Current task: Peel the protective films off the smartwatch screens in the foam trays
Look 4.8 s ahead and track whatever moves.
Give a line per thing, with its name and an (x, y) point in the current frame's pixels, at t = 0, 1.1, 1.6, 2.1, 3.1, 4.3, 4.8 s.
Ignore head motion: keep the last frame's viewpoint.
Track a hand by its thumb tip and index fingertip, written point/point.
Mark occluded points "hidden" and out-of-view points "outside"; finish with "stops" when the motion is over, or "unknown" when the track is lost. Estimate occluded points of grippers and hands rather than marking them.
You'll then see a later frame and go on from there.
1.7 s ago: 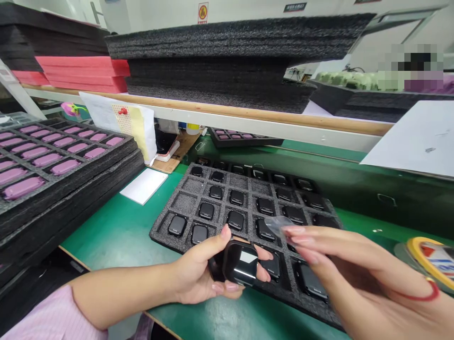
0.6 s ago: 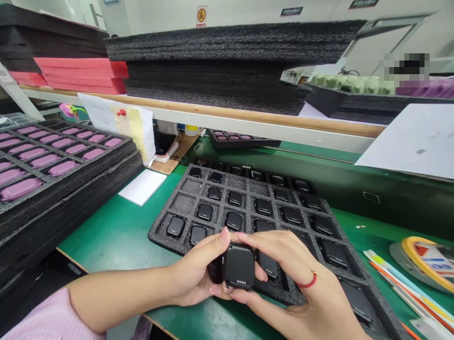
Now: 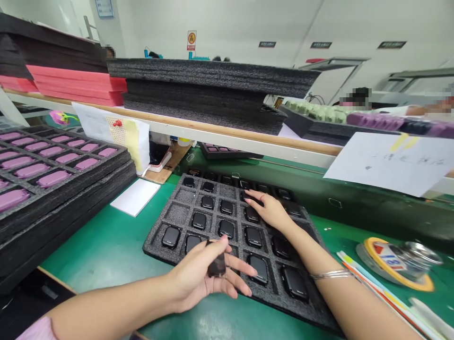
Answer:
black smartwatch: (216, 264) (235, 264) (236, 265) (235, 265) (231, 200) (225, 192) (225, 192)
left hand: (237, 234)/(230, 254) (230, 226)/(257, 263) (231, 228)/(258, 260) (232, 229)/(253, 264) (231, 226)/(235, 255) unknown
right hand: (244, 191)/(246, 190) (281, 238)/(282, 248) (280, 249)/(276, 249) unknown

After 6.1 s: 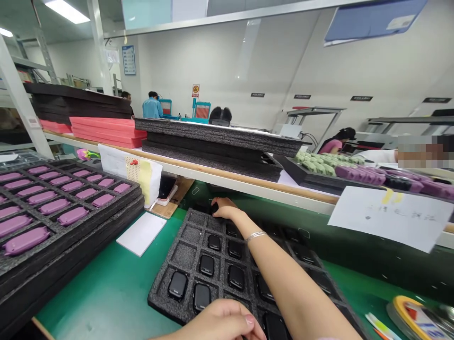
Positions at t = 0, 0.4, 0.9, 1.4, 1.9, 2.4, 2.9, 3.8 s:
stack of black smartwatches: (214, 207) (218, 207) (238, 271) (257, 320) (267, 326) (267, 329) (268, 335) outside
left hand: (264, 320)/(257, 336) (261, 327)/(258, 339) (220, 254)/(239, 273) (245, 279)/(256, 299) outside/(271, 319) outside/(278, 331) outside/(282, 330) outside/(276, 325)
right hand: (210, 208)/(212, 204) (212, 208)/(215, 205) (224, 278)/(225, 250) (240, 326)/(242, 272) outside/(256, 260) outside/(258, 261) outside/(267, 267) outside/(234, 297)

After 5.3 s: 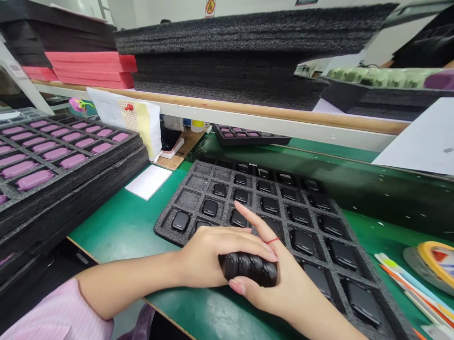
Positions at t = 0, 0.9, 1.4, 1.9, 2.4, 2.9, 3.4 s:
stack of black smartwatches: (248, 268) (252, 278) (252, 278) (249, 271) (251, 264) (253, 261) (263, 262)
left hand: (263, 275)/(275, 266) (261, 278)/(279, 278) (265, 291)/(281, 277) (256, 339)/(281, 264) (273, 316)/(285, 258) (276, 323)/(287, 251) (274, 299)/(284, 255)
right hand: (229, 275)/(237, 205) (231, 272)/(237, 212) (226, 281)/(235, 217) (221, 270)/(232, 231) (234, 266)/(232, 222) (239, 239)/(234, 219) (243, 239)/(238, 220)

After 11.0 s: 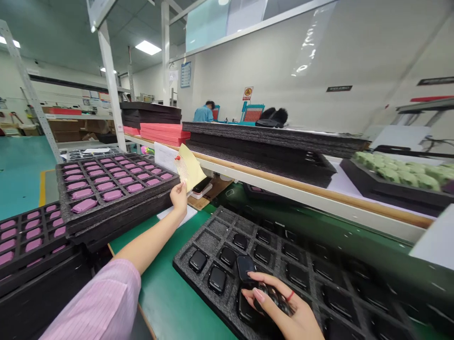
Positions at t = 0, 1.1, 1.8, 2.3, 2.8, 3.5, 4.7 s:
black smartwatch: hidden (251, 261) (249, 262) (247, 265) (247, 266) (245, 264) (178, 207)
left hand: (186, 180)/(186, 181) (252, 243)/(247, 249) (255, 244)/(243, 247) (252, 256)/(246, 259) (251, 259)/(245, 259) (251, 250)/(262, 262) (192, 212)/(189, 207)

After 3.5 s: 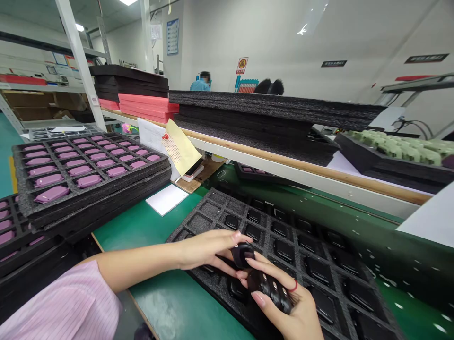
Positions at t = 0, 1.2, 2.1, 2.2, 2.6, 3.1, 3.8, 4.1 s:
stack of black smartwatches: (270, 290) (267, 279) (270, 296) (268, 296) (265, 297) (259, 293) (249, 290) (249, 302)
black smartwatch: (243, 255) (166, 192) (177, 193) stops
left hand: (247, 236)/(256, 244) (182, 196)/(178, 191) (265, 265)/(267, 296) (263, 265)/(267, 296) (274, 302)/(273, 303) (268, 302)/(265, 301) outside/(276, 303) outside/(281, 305)
right hand: (249, 284)/(247, 265) (245, 273)/(251, 246) (240, 299)/(271, 234) (242, 299)/(269, 234) (240, 296)/(263, 235) (237, 294)/(263, 236) (268, 324)/(282, 239) (283, 264)/(264, 236)

